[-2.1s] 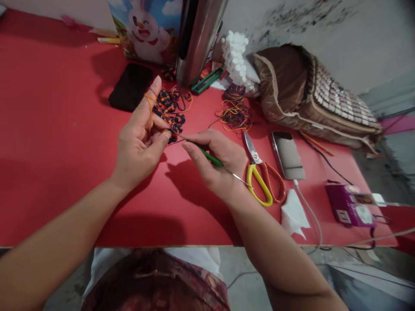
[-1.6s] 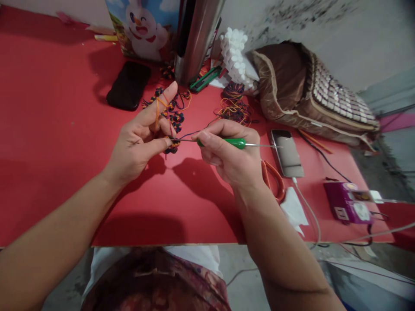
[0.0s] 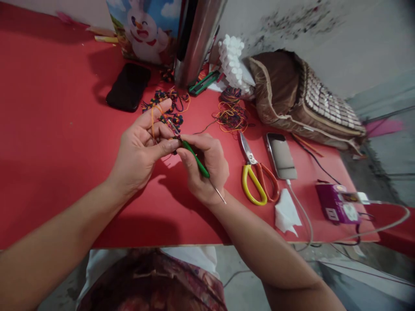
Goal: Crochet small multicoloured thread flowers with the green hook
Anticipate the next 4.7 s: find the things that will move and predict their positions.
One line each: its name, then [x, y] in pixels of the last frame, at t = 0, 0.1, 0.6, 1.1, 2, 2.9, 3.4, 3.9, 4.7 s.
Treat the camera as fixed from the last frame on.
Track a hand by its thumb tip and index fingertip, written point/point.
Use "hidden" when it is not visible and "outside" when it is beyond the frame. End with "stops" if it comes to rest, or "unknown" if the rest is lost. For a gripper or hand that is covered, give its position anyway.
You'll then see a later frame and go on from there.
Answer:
green-handled crochet hook: [196, 160] [199, 159] [200, 158] [210, 144] [219, 124] [242, 133] [215, 140] [208, 134] [213, 129]
small multicoloured crochet flower with working thread: [176, 144] [176, 144] [176, 146] [181, 144] [221, 129] [236, 145] [193, 149] [186, 143] [194, 132]
left hand: [186, 144]/[176, 105] [185, 142]/[174, 103] [186, 147]/[174, 94] [173, 129]/[173, 115] [170, 132]/[178, 125] [201, 173]/[206, 159] [164, 121]/[180, 124] [171, 107]/[182, 118] [177, 118]/[190, 114]
right hand: [172, 151]/[173, 142] [176, 150]/[176, 140] [176, 148]/[166, 132] [183, 137]/[173, 134] [227, 115]/[215, 122] [243, 130]/[222, 138] [195, 134]/[183, 137] [186, 129]/[177, 134] [199, 120]/[189, 123]

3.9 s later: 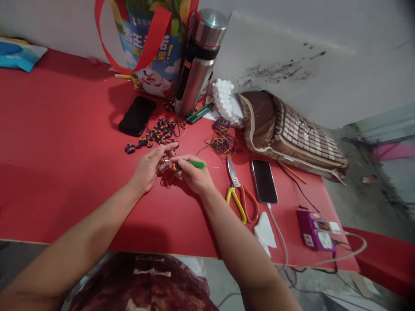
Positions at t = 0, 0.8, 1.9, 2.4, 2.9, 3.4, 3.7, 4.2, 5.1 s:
small multicoloured crochet flower with working thread: [177, 168] [183, 161] [181, 170] [179, 170] [178, 161] stops
left hand: [167, 142]/[177, 147] [171, 149]/[182, 145] [172, 150]/[180, 153] [173, 153]/[178, 155] [177, 153]/[179, 155] [180, 155]/[182, 150] [180, 159]/[176, 144] [179, 161]/[178, 146] [182, 165]/[180, 148]
right hand: [177, 159]/[171, 160] [186, 154]/[181, 153] [181, 163]/[178, 161] [178, 166]/[175, 161] [181, 158]/[178, 152] [181, 157]/[176, 152] [181, 155]/[174, 152] [187, 151]/[180, 156] [186, 151]/[180, 156]

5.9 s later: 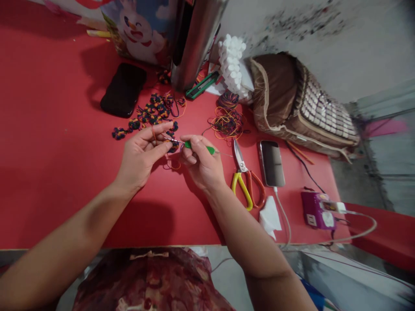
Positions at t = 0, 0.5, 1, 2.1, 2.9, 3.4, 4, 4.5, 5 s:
green-handled crochet hook: [200, 148] [206, 147] [206, 148] [199, 147] [195, 152] [188, 157] [191, 154] [190, 155] [193, 155]
left hand: [173, 145]/[172, 124] [171, 144]/[171, 124] [170, 142]/[171, 125] [174, 148]/[170, 123] [173, 143]/[167, 114] [172, 142]/[158, 112] [172, 143]/[158, 109] [171, 145]/[165, 113] [170, 149]/[169, 117]
right hand: [191, 134]/[182, 139] [203, 127]/[185, 139] [201, 129]/[186, 139] [196, 133]/[182, 137] [183, 144]/[175, 139] [175, 150]/[165, 141] [179, 148]/[168, 137] [178, 152]/[169, 137] [182, 152]/[174, 139]

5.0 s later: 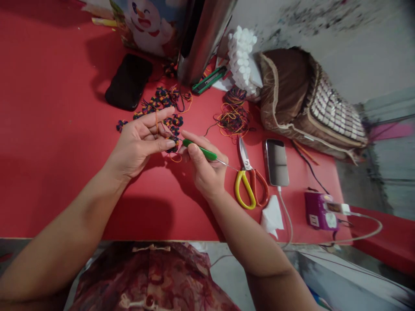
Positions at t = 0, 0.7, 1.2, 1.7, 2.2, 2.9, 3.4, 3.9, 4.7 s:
green-handled crochet hook: [200, 150] [203, 150] [206, 150] [209, 154] [212, 158] [213, 157] [207, 145] [207, 145] [205, 148]
small multicoloured crochet flower with working thread: [174, 145] [170, 143] [167, 143] [165, 144] [159, 153] [160, 168] [172, 147] stops
left hand: [177, 144]/[176, 111] [175, 140]/[173, 109] [174, 139]/[173, 107] [172, 142]/[176, 108] [164, 153]/[185, 130] [169, 167]/[192, 154] [177, 147]/[183, 115] [181, 144]/[181, 114] [184, 152]/[186, 120]
right hand: [189, 146]/[181, 133] [192, 147]/[183, 134] [193, 147]/[184, 135] [195, 149]/[184, 139] [194, 156]/[184, 149] [200, 160]/[191, 157] [202, 138]/[192, 138] [201, 139]/[192, 137] [197, 139]/[189, 139]

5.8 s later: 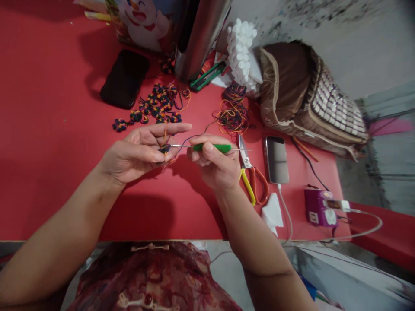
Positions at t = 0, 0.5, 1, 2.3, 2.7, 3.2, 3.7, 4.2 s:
green-handled crochet hook: [212, 148] [215, 151] [217, 151] [208, 142] [207, 141] [203, 144] [201, 141] [198, 145]
small multicoloured crochet flower with working thread: [164, 152] [161, 154] [164, 149] [171, 141] [173, 142] [174, 144] [179, 145] [177, 146]
left hand: [166, 159]/[191, 128] [167, 155]/[191, 131] [170, 156]/[190, 135] [179, 143]/[183, 119] [182, 142]/[168, 99] [179, 141]/[164, 99] [177, 142]/[172, 111] [177, 144]/[174, 113]
right hand: [204, 141]/[192, 141] [204, 145]/[194, 143] [204, 145]/[196, 144] [200, 133]/[192, 133] [200, 131]/[191, 131] [190, 135]/[185, 136] [189, 134]/[186, 134] [179, 143]/[184, 137]

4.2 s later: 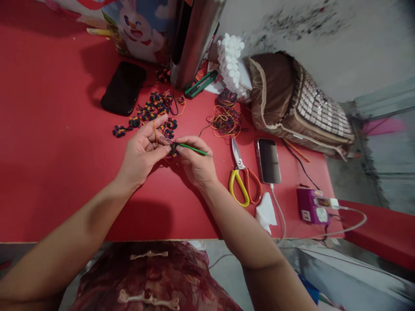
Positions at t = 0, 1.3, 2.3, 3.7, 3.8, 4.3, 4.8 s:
green-handled crochet hook: [192, 149] [192, 142] [194, 149] [191, 157] [192, 156] [195, 157] [197, 159]
small multicoloured crochet flower with working thread: [173, 149] [173, 148] [170, 148] [168, 148] [168, 148] [160, 147] [152, 148]
left hand: [173, 148]/[169, 119] [172, 146]/[163, 111] [171, 145]/[160, 108] [169, 147]/[162, 106] [168, 148]/[162, 107] [164, 147]/[162, 109] [154, 146]/[163, 114]
right hand: [175, 147]/[179, 141] [179, 140]/[178, 136] [175, 145]/[172, 140] [179, 151]/[168, 139] [179, 152]/[168, 140] [181, 152]/[172, 141] [182, 155]/[172, 147]

